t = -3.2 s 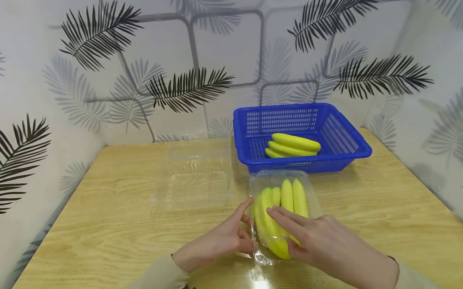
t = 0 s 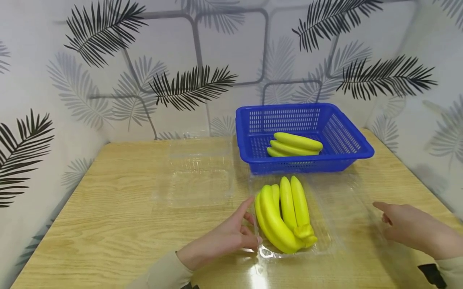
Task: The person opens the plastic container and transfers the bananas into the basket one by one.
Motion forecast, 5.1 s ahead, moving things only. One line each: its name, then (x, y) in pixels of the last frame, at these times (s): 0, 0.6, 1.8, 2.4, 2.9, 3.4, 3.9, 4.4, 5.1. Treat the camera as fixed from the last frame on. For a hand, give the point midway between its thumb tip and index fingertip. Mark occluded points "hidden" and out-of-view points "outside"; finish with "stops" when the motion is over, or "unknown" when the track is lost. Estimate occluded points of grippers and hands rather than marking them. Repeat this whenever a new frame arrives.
small yellow banana bunch: (295, 206) (295, 206) (295, 206) (295, 206) (295, 206) (289, 201) (288, 200) (285, 197) (281, 192)
right hand: (370, 210) (361, 207) (330, 199) (290, 197) (289, 200) (284, 192) (285, 191) (283, 191) (279, 186)

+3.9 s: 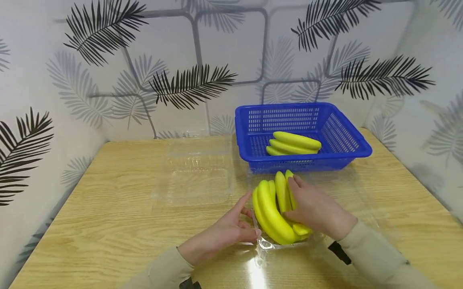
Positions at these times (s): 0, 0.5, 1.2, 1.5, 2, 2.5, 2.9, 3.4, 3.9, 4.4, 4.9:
small yellow banana bunch: (287, 197) (283, 195) (280, 190) (279, 186) (285, 185) (290, 179) (291, 158) (277, 135) (258, 132) (253, 138) (255, 144)
right hand: (283, 190) (282, 189) (278, 184) (275, 185) (281, 185) (286, 179) (287, 158) (272, 136) (256, 132) (253, 139) (254, 144)

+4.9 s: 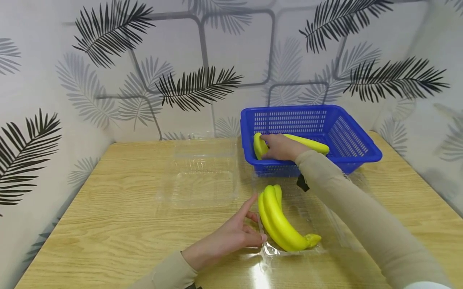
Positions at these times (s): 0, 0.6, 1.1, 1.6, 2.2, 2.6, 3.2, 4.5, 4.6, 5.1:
large yellow banana bunch: (279, 222) (279, 222) (279, 222) (279, 222) (276, 220) (275, 216) (274, 215) (289, 200) (291, 196) (293, 172)
right hand: (259, 146) (261, 145) (261, 145) (260, 170) (268, 207) (268, 212) (270, 212) (291, 200) (293, 197) (295, 175)

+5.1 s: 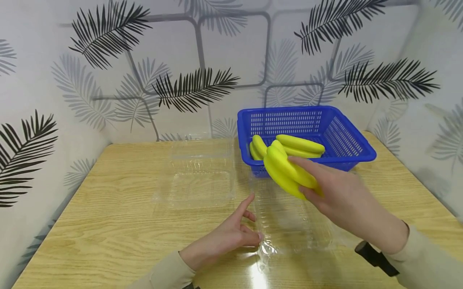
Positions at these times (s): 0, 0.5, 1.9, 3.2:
large yellow banana bunch: (289, 172) (292, 150) (283, 144) (294, 143)
right hand: (291, 174) (292, 150) (279, 142) (280, 148)

